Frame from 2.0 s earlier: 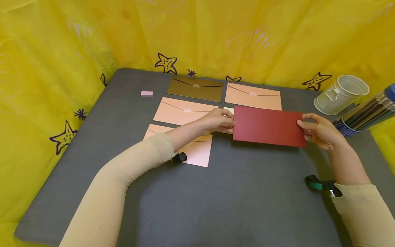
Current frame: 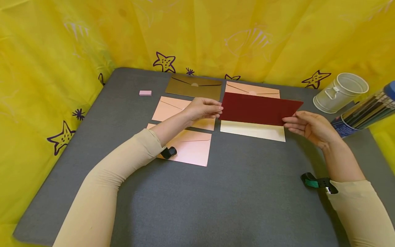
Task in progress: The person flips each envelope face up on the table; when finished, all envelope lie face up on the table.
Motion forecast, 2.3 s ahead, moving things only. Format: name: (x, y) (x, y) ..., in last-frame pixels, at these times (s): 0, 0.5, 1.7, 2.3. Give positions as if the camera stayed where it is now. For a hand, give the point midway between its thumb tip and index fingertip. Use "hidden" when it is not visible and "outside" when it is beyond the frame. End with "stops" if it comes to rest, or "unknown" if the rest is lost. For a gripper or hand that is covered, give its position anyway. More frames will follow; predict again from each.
dark red envelope: (259, 109) (262, 111) (258, 132) (254, 155)
left hand: (220, 107) (222, 105) (224, 118) (222, 135)
right hand: (294, 116) (297, 116) (290, 126) (287, 146)

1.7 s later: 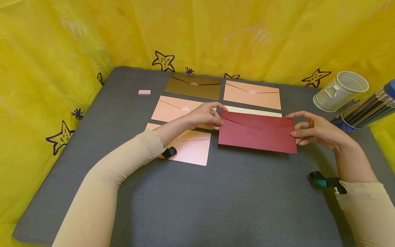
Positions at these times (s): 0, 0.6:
dark red envelope: (257, 132) (254, 154)
left hand: (224, 117) (221, 135)
right hand: (290, 126) (286, 146)

